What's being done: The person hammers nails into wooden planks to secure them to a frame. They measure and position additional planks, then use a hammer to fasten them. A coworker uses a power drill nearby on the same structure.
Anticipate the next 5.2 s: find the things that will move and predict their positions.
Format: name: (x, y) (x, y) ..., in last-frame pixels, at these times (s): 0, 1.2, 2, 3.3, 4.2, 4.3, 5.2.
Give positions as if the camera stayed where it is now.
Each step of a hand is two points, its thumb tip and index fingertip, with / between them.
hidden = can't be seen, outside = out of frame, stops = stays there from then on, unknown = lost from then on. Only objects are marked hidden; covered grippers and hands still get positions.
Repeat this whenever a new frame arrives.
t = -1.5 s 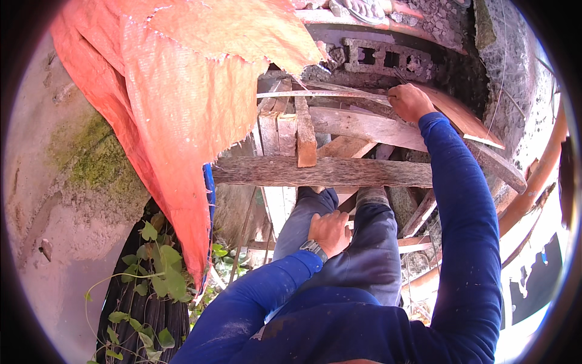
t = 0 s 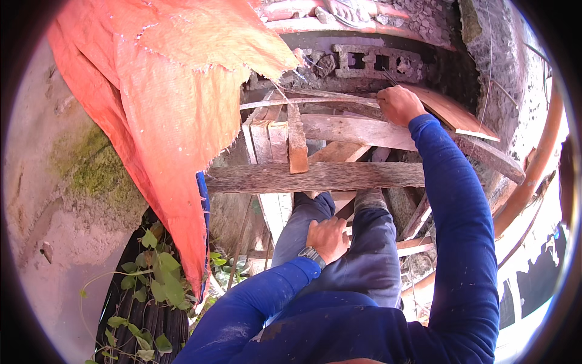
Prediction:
black and yellow tape measure: (380, 103) hidden (441, 328) (431, 306) (429, 305) (426, 307) (457, 304)
left hand: (345, 235)/(341, 230) (340, 227)/(337, 222) (310, 177)/(310, 175) (378, 199)/(375, 187) (368, 191)/(365, 181) (361, 185)/(357, 176) (372, 214)/(366, 208)
right hand: (383, 101)/(384, 104) (381, 120)/(380, 120) (449, 322)/(445, 319) (432, 308)/(430, 302) (431, 307)/(430, 301) (433, 305)/(431, 300) (464, 296)/(458, 298)

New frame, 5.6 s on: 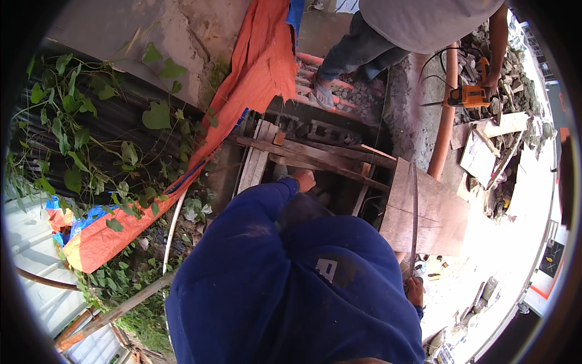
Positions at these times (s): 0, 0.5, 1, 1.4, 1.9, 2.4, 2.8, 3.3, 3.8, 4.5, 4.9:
black and yellow tape measure: (408, 285) (405, 284) (373, 289) (361, 280) (376, 289) (401, 263) (371, 225) (326, 202) (323, 154) (313, 146) (397, 215)
bunch of nails: hidden hidden hidden (378, 283) hidden hidden hidden hidden hidden (331, 145) (420, 199)
left hand: (314, 184)/(311, 182) (316, 174)/(313, 174) (295, 153)/(294, 153) (295, 138)/(294, 137) (279, 150)/(278, 150) (290, 167)/(288, 167) (297, 201)/(294, 200) (273, 168)/(272, 166) (273, 145)/(273, 142) (264, 142)/(263, 140) (379, 150)/(379, 155)
right hand: (410, 278)/(405, 282) (403, 281)/(397, 285) (379, 282)/(373, 285) (367, 273)/(360, 275) (387, 276)/(381, 279) (408, 245)/(400, 250) (373, 208)/(367, 217) (324, 188)/(329, 189) (322, 146)/(324, 150) (310, 142)/(313, 144) (392, 213)/(394, 211)

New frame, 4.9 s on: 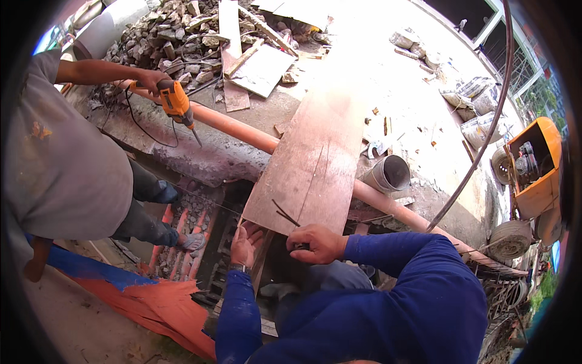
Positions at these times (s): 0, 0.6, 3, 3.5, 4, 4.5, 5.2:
black and yellow tape measure: (300, 248) (384, 190) (479, 121) (510, 176) (485, 160) (519, 140) hidden
long plywood sheet: (314, 159) (354, 129) (484, 76) (506, 123) (485, 116) (469, 84) (545, 204)
bunch of nails: (286, 214) hidden hidden hidden (506, 167) hidden hidden
left hand: (240, 227)/(247, 223) (278, 173)/(267, 146) (516, 58)/(505, 25) (515, 97)/(515, 80) unknown
right hand: (295, 257)/(295, 249) (380, 191)/(390, 166) (494, 113)/(493, 114) (527, 169)/(524, 163) (500, 148)/(503, 152) (539, 133)/(532, 123) (553, 187)/(549, 167)

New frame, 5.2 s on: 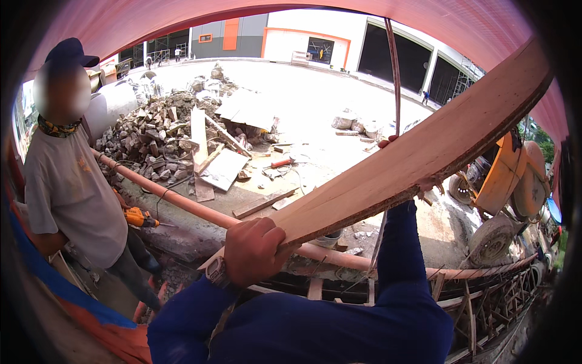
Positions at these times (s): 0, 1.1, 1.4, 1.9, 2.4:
black and yellow tape measure: hidden (298, 218) (291, 224) (285, 234) (295, 236)
long plywood sheet: (409, 164) (297, 187) (283, 201) (268, 219) (280, 233)
left hand: (293, 244)/(278, 242) (273, 234)/(266, 232) (260, 243)/(255, 236) (277, 184)/(271, 182) (267, 226)/(267, 231)
right hand: (412, 148)/(396, 139) (303, 200)/(293, 205) (295, 207)/(286, 213) (284, 215)/(286, 217) (292, 220)/(291, 220)

